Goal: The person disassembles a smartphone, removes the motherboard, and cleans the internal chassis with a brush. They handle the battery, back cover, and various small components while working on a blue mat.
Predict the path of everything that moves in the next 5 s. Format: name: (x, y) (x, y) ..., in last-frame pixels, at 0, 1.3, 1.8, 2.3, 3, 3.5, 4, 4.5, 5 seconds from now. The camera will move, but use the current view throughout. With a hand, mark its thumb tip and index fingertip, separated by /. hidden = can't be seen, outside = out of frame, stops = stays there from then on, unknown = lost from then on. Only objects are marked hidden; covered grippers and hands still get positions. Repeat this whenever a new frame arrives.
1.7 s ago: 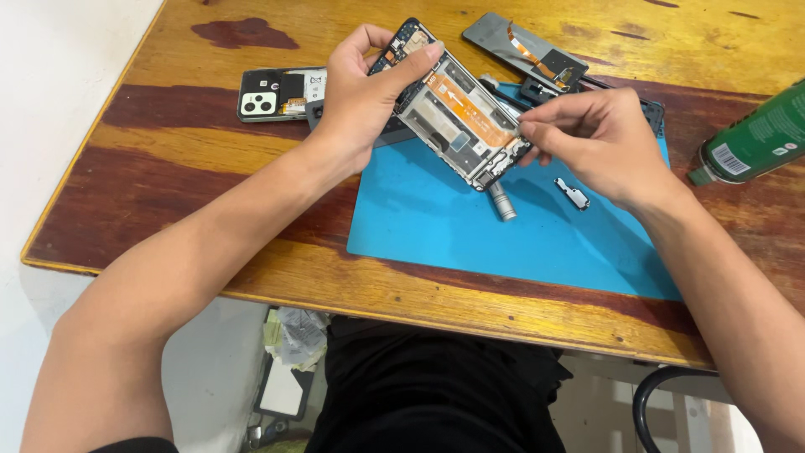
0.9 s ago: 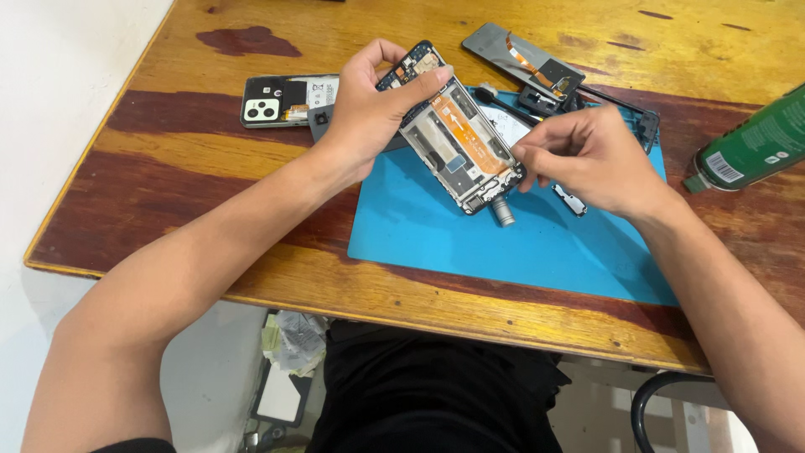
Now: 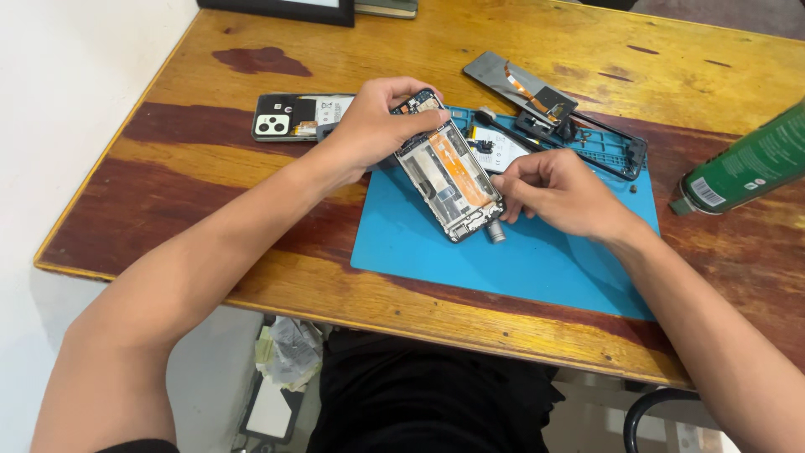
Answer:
open smartphone chassis with orange flex cable: (445, 166) (440, 168) (439, 165) (447, 166) (428, 173) (430, 110) (439, 102) (436, 109) (434, 111)
silver precision screwdriver: (494, 229) (494, 229) (494, 228) (510, 214) (501, 193) (488, 198) (510, 192) (553, 154) (558, 155)
black cleaning toothbrush: (517, 137) (517, 137) (517, 137) (517, 137) (517, 137) (517, 137) (517, 137) (517, 137) (542, 164)
left hand: (444, 116)/(442, 106) (439, 109)/(434, 108) (420, 73)/(435, 106) (449, 120)/(443, 104) (396, 198)/(407, 126) (402, 151)/(380, 74) (412, 149)/(385, 79) stops
right hand: (498, 181)/(502, 207) (491, 230)/(517, 225) (499, 226)/(511, 216) (521, 209)/(526, 198) (522, 220)/(529, 203) (508, 224)/(504, 203) (530, 222)/(532, 195) (553, 176)/(570, 160) (565, 172)/(575, 159)

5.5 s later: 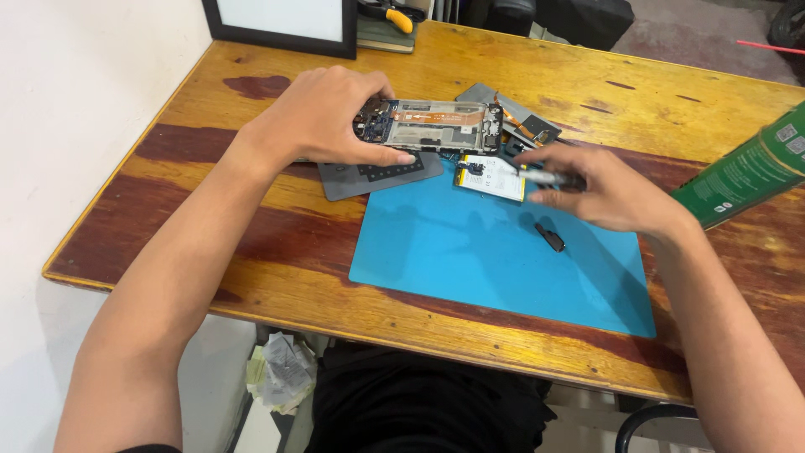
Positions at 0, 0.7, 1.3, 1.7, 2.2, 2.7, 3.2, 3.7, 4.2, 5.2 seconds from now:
open smartphone chassis with orange flex cable: (429, 126) (428, 131) (428, 131) (428, 135) (429, 135) (427, 135) (428, 137) (425, 137) (425, 141) (423, 146)
silver precision screwdriver: (541, 176) (535, 212) (505, 253) (475, 253) (448, 271) (471, 263) (488, 268) (506, 258) (527, 254) (499, 275)
black cleaning toothbrush: (521, 169) (504, 202) (466, 245) (445, 237) (411, 256) (433, 257) (446, 272) (470, 264) (493, 259) (464, 281)
left hand: (403, 163)/(379, 103) (403, 165)/(379, 104) (403, 165)/(379, 107) (402, 168)/(378, 109) (406, 167)/(384, 106) (404, 168)/(382, 107) (403, 168)/(381, 107) (402, 169)/(380, 109) (401, 172)/(383, 109) (396, 178)/(378, 117)
right hand: (534, 205)/(521, 164) (527, 230)/(502, 203) (505, 277)/(471, 268) (480, 264)/(436, 248) (450, 278)/(421, 249) (475, 275)/(477, 269) (485, 281)/(482, 284) (491, 280)/(483, 268) (528, 273)/(519, 253) (495, 295)/(507, 294)

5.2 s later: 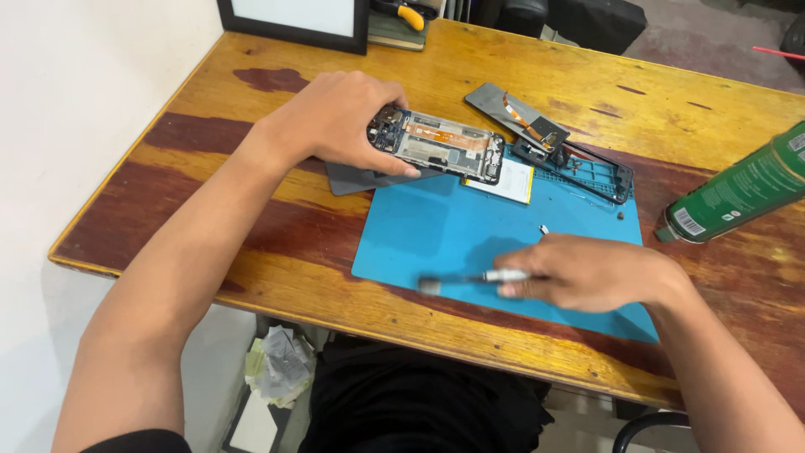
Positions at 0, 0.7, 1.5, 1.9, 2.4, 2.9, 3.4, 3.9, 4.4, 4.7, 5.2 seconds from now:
open smartphone chassis with orange flex cable: (436, 145) (438, 147) (438, 153) (439, 153) (434, 158) (432, 158) (430, 156) (432, 158) (461, 224) (472, 237) (467, 244)
silver precision screwdriver: (508, 276) (462, 229) (500, 232) (507, 253) (518, 236) (541, 226) (547, 234) (557, 252) (620, 136) (555, 165) (548, 183)
black cleaning toothbrush: (478, 279) (444, 218) (475, 225) (473, 252) (489, 233) (513, 223) (518, 232) (524, 260) (588, 128) (534, 153) (528, 168)
left hand: (409, 176)/(393, 115) (409, 178)/(391, 114) (407, 183)/(391, 119) (411, 183)/(396, 119) (408, 188)/(392, 126) (407, 188)/(392, 126) (405, 186)/(390, 121) (405, 188)/(400, 119) (429, 250)/(432, 177) (446, 271)/(432, 188) (429, 270)/(429, 202)
right hand: (504, 295)/(515, 295) (463, 241)/(439, 201) (499, 245)/(463, 216) (490, 275)/(442, 248) (514, 256)/(475, 232) (540, 239)/(499, 216) (531, 261)/(500, 243) (542, 280)/(512, 272) (605, 153)/(595, 178) (542, 176)/(553, 175) (542, 196)/(547, 180)

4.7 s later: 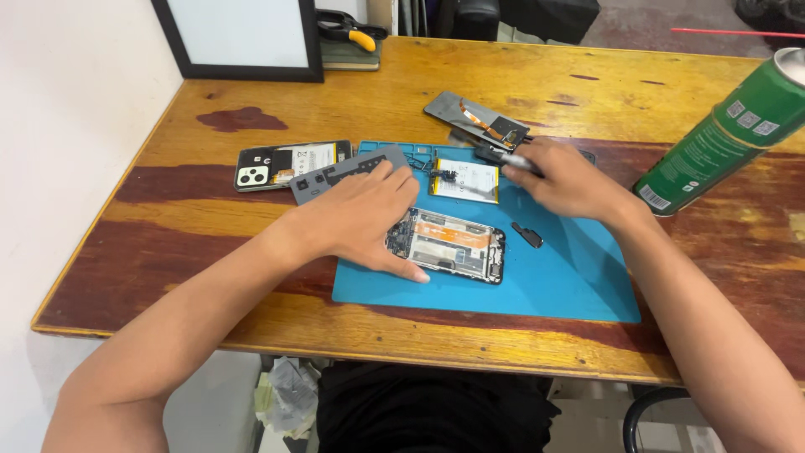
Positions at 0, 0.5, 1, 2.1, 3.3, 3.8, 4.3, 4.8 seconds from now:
silver precision screwdriver: (517, 161) (513, 180) (510, 185) hidden hidden (480, 182) stops
small dark circuit board: (445, 175) (445, 175) (445, 175) (468, 218) (471, 201) (472, 201) (505, 203) (513, 215)
left hand: (420, 283)/(397, 202) (403, 285)/(396, 216) (414, 186)/(410, 161) (459, 228)/(461, 219) (454, 213)/(447, 192) (460, 216)/(458, 200) (417, 190)/(406, 184) (410, 228)/(404, 191)
right hand: (506, 174)/(518, 171) (509, 193)/(513, 176) (505, 200)/(503, 182) (484, 234)/(453, 203) (496, 196)/(495, 184) (486, 211)/(488, 199) (513, 192)/(507, 178) (513, 211)/(507, 196)

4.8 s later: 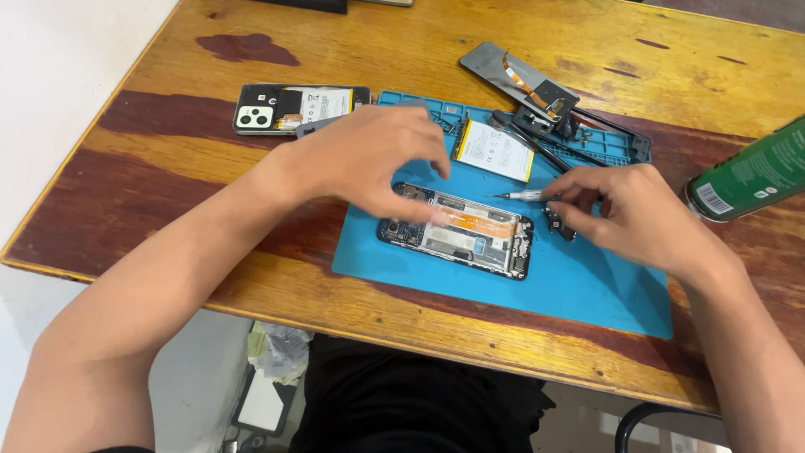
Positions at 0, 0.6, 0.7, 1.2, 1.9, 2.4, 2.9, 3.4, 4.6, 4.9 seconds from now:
black cleaning toothbrush: (540, 147) (540, 147) (540, 147) (553, 138) (520, 219) (543, 236) (568, 204) (579, 203) (568, 215) (564, 215)
left hand: (436, 223)/(432, 176) (423, 270)/(458, 197) (423, 274)/(457, 198) (417, 276)/(443, 197) (457, 212)/(448, 204) (457, 216)/(448, 204) (468, 231)/(471, 216) (479, 229)/(478, 214) (478, 245)/(476, 224) (471, 246)/(466, 231)
right hand: (554, 211)/(548, 193) (578, 176)/(579, 156) (584, 167)/(594, 142) (566, 152)/(579, 142) (530, 227)/(559, 223) (551, 247)/(578, 241) (577, 210)/(602, 209) (587, 206)/(620, 208) (568, 218)/(604, 223) (568, 221)/(603, 225)

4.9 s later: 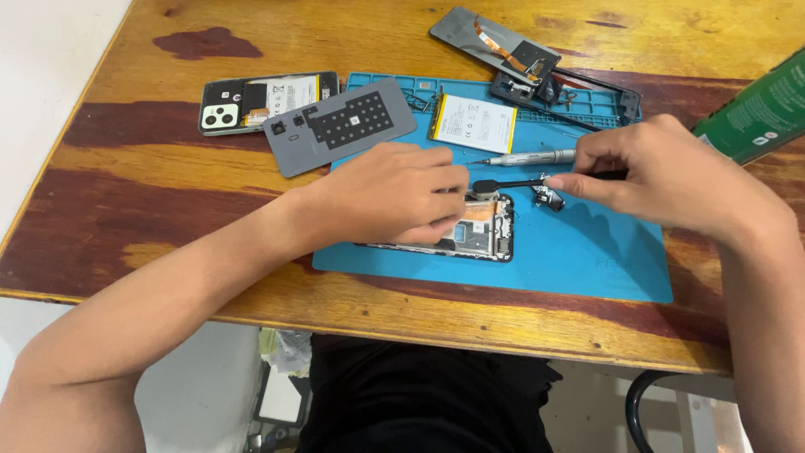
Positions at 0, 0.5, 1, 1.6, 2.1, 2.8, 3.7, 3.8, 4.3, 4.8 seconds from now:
black cleaning toothbrush: (545, 182) (558, 176) (535, 185) (527, 196) (538, 194) (534, 194) (525, 193) (526, 194) (530, 194) (540, 208)
left hand: (453, 225)/(446, 209) (449, 213)/(454, 201) (433, 207)/(438, 203) (426, 207)/(436, 201) (419, 205)/(443, 204) (438, 239)/(433, 219) (408, 192)/(403, 190) (411, 195)/(407, 192) (406, 186)/(412, 182) (439, 217)/(442, 190)
right hand: (554, 187)/(593, 187) (561, 181)/(602, 178) (540, 192)/(572, 189) (532, 205)/(559, 201) (563, 204)/(595, 198) (550, 204)/(589, 201) (532, 201)/(565, 197) (532, 201)/(568, 198) (541, 202)/(571, 197) (554, 219)/(582, 205)

